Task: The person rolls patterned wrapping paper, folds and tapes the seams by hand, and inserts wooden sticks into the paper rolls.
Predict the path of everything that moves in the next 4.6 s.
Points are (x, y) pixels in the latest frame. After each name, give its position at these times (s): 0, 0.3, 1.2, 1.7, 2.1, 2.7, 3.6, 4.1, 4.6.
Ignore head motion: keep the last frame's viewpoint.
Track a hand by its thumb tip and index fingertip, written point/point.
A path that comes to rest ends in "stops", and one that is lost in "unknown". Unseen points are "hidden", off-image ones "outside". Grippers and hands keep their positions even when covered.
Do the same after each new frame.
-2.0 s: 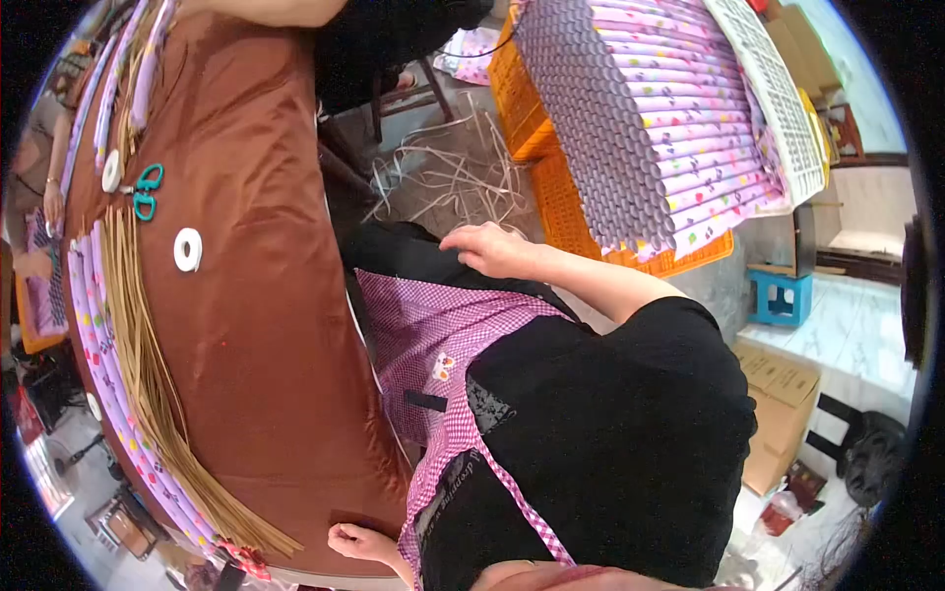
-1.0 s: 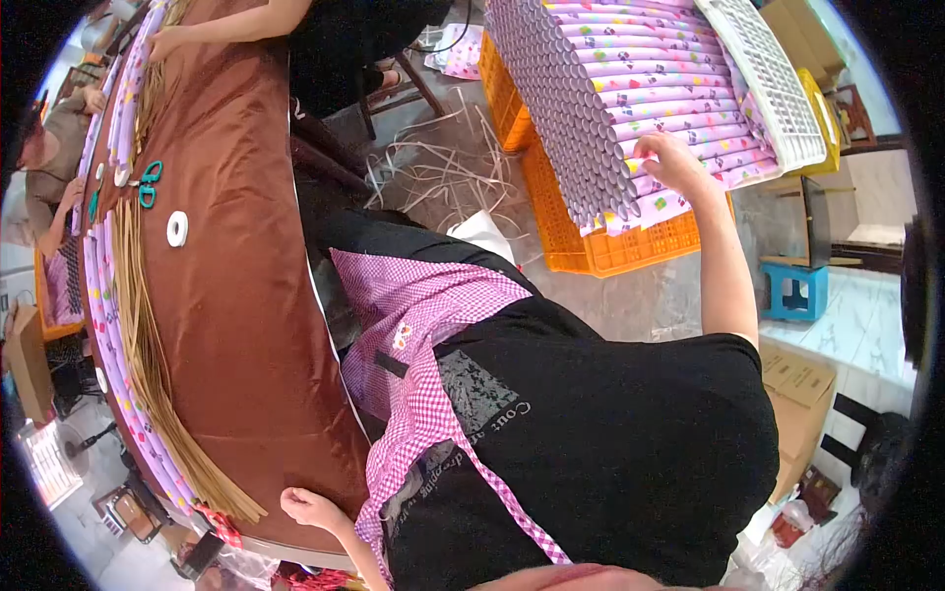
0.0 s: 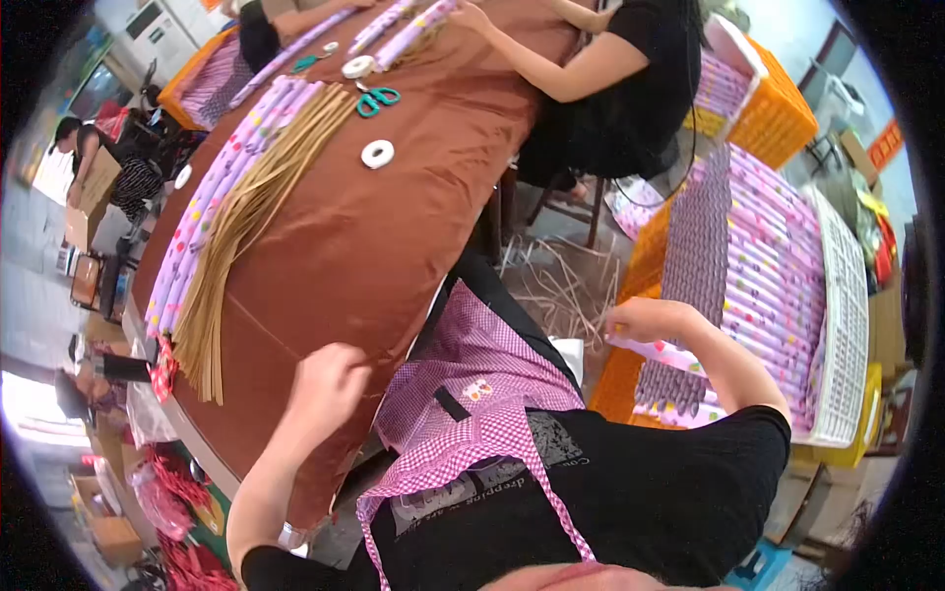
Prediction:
purple patterned wrapping paper roll: (691, 363) (652, 340) (627, 319) (570, 289) (445, 254) (347, 260) (265, 316) (278, 308) (274, 313)
left hand: (362, 373)/(358, 360) (562, 325)/(559, 311) (537, 261)/(541, 260) (439, 221)/(449, 228) (249, 262)/(287, 251) (320, 273)/(320, 245) (223, 473)/(219, 455) (238, 444)/(239, 427) (242, 448)/(241, 433)
right hand: (613, 337)/(614, 331) (546, 293)/(529, 282) (605, 309)/(593, 250) (626, 325)/(630, 300) (516, 263)/(502, 235) (387, 256)/(384, 281) (385, 195)/(377, 166) (510, 181)/(519, 157) (453, 142)/(454, 119)

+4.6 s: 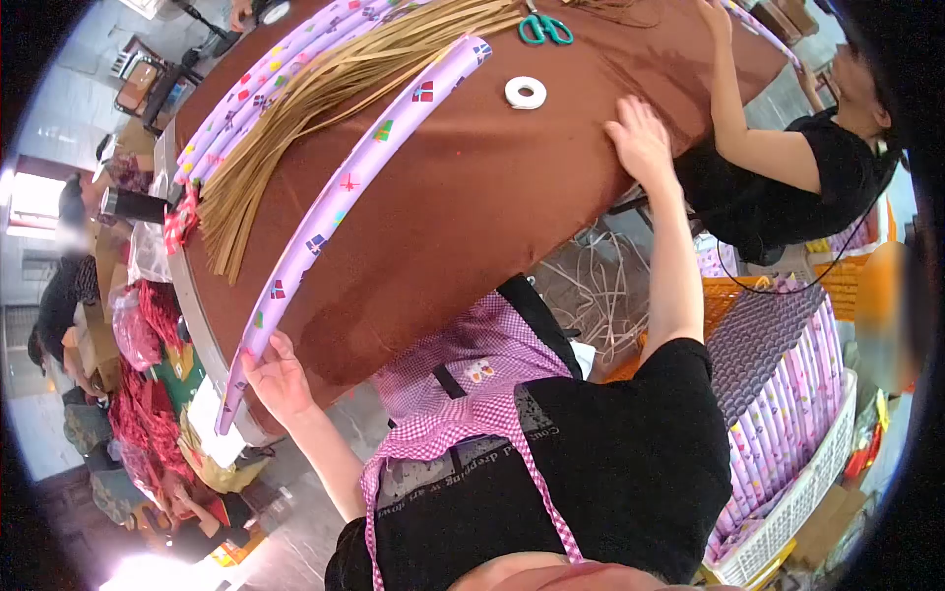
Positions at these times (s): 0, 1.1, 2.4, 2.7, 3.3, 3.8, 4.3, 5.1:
purple patterned wrapping paper roll: (328, 214) (333, 203) (339, 214) (345, 211) (311, 245) (346, 221) (347, 218) (341, 231)
left hand: (243, 356)/(247, 336) (256, 337)/(259, 320) (255, 342)/(256, 322) (253, 341)/(255, 322) (256, 338)/(255, 323) (260, 340)/(259, 320) (257, 341)/(258, 319) (255, 334)/(255, 314)
right hand: (611, 126)/(623, 101) (512, 148)/(508, 127) (522, 36)/(524, 34) (551, 37)/(557, 24) (537, 63)/(529, 61) (555, 86)/(540, 75) (559, 77)/(547, 60) (541, 80)/(534, 63)

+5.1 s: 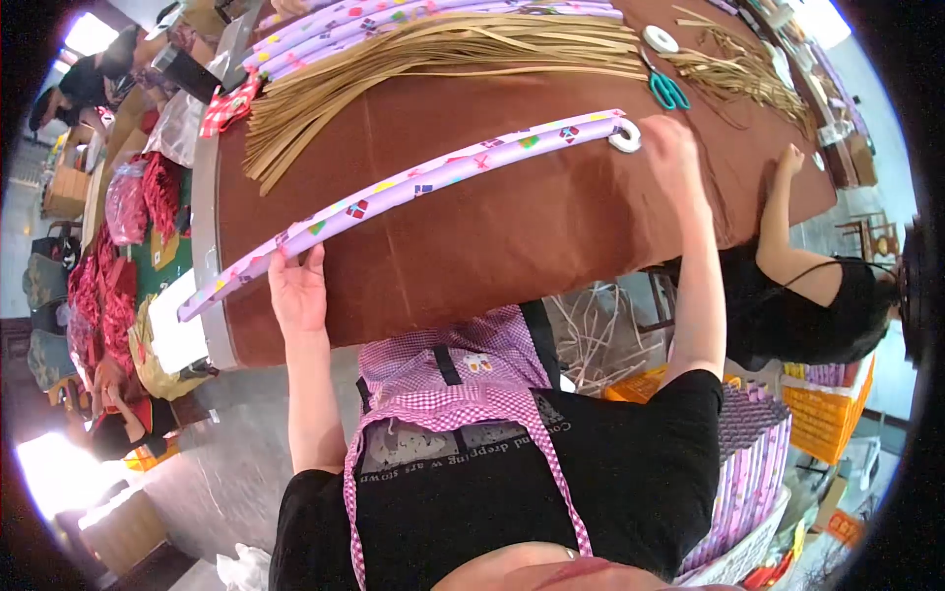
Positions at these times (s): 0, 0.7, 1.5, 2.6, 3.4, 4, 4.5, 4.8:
purple patterned wrapping paper roll: (406, 186) (382, 220) (407, 235) (453, 225) (489, 222) (480, 215) (493, 193) (490, 193)
left hand: (274, 253)/(282, 232) (291, 256)/(297, 247) (381, 245)/(386, 237) (354, 258)/(348, 245) (358, 258)/(355, 246) (371, 278)/(359, 250) (360, 267)/(353, 242) (360, 268)/(351, 244)
right hand: (645, 136)/(645, 119) (512, 145)/(503, 106) (477, 252)/(457, 219) (484, 247)/(475, 224) (664, 171)/(661, 171) (661, 149)/(660, 150) (652, 186)/(676, 168) (701, 233)/(721, 236)

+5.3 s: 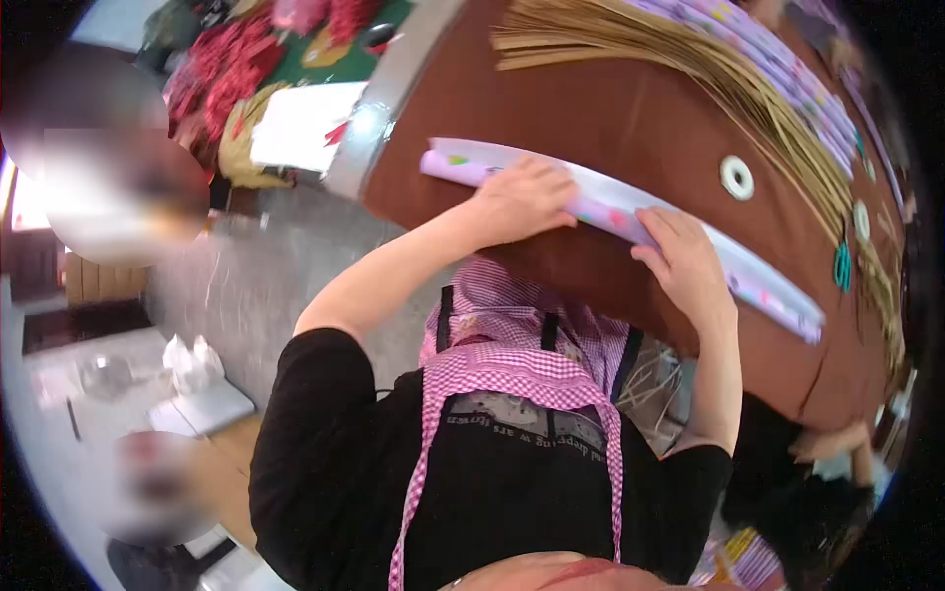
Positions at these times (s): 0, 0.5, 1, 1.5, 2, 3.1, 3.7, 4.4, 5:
purple patterned wrapping paper roll: (635, 217) (609, 219) (627, 217) (631, 257) (627, 238) (653, 235) (658, 239) (648, 233) (624, 213)
white tape roll: (737, 177) (737, 177) (737, 177) (737, 177) (737, 177) (737, 177) (734, 177) (560, 153) (528, 145)
left hand: (566, 217)/(566, 188) (509, 202)/(501, 171) (455, 320)/(454, 333) (463, 315)/(460, 324) (449, 304)/(447, 305) (512, 184)/(514, 173) (512, 189)/(514, 176) (511, 193)/(514, 177) (492, 194)/(493, 171)
right hand: (643, 252)/(642, 217) (630, 233)/(630, 212) (637, 247)/(635, 224) (639, 283)/(640, 251) (646, 269)/(638, 228) (653, 255)/(659, 233) (741, 205)/(741, 182) (581, 144)/(544, 138) (531, 148)/(523, 159)

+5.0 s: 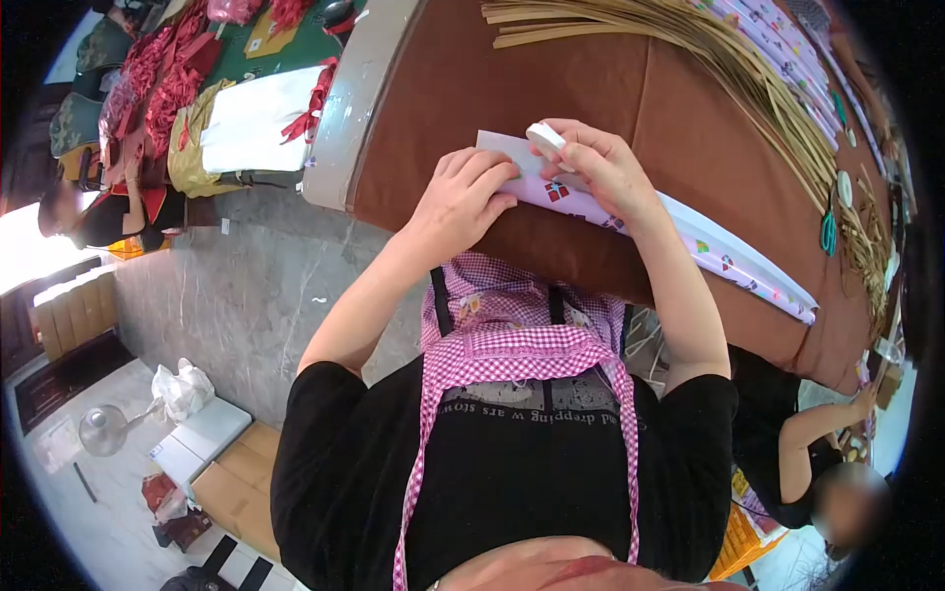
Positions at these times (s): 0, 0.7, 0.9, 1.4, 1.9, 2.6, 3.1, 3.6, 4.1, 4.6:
purple patterned wrapping paper roll: (659, 219) (659, 227) (661, 227) (650, 221) (653, 221) (665, 219) (665, 219) (662, 217) (648, 204) (645, 201)
white tape roll: (548, 140) (555, 162) (559, 160) (593, 178) (590, 156) (547, 166) (548, 170) (566, 178) hidden hidden
left hand: (512, 199)/(512, 173) (504, 200)/(512, 179) (505, 201)/(512, 180) (503, 202)/(513, 178) (502, 200)/(514, 178) (496, 185)/(509, 157) (515, 163)/(516, 153) (481, 149)/(481, 146) (472, 141)/(470, 139) (470, 145)/(469, 142)
right hand: (559, 148)/(546, 158) (573, 145)/(553, 141) (573, 130)/(552, 126) (635, 140)/(589, 135) (636, 139)/(591, 119) (562, 188)/(549, 159) (557, 193)/(549, 166) (560, 192)/(551, 173) (569, 177)/(552, 169) (570, 174)/(553, 167)

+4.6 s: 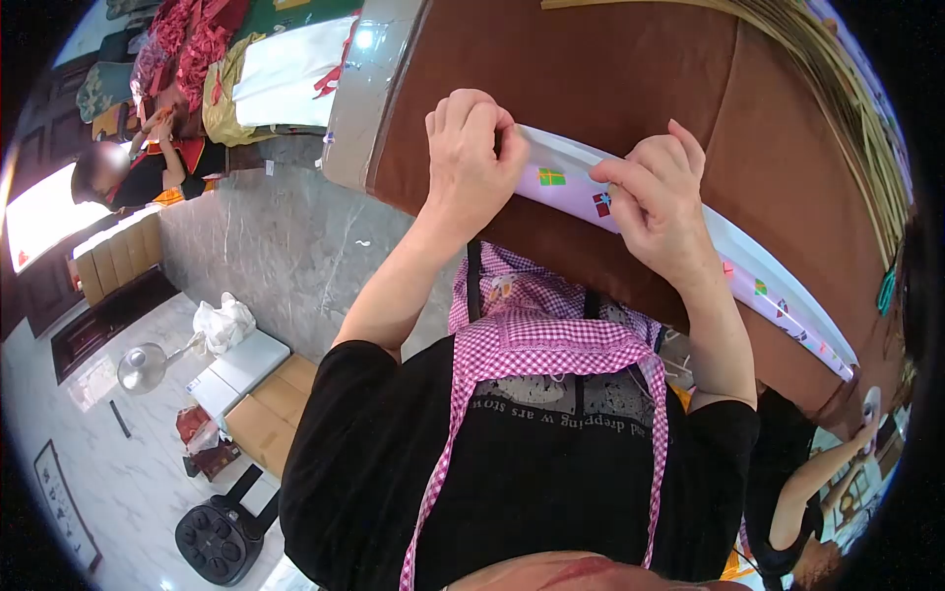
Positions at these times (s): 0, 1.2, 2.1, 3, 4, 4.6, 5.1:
left hand: (508, 131)/(505, 129) (506, 142)/(508, 138) (516, 131)/(510, 132) (510, 129)/(508, 127) (512, 128)/(506, 128) (513, 123)/(500, 124) (497, 116)/(480, 110)
right hand: (627, 185)/(606, 176) (627, 191)/(612, 182) (629, 175)/(613, 165) (619, 170)/(610, 159) (611, 163)/(607, 156) stops

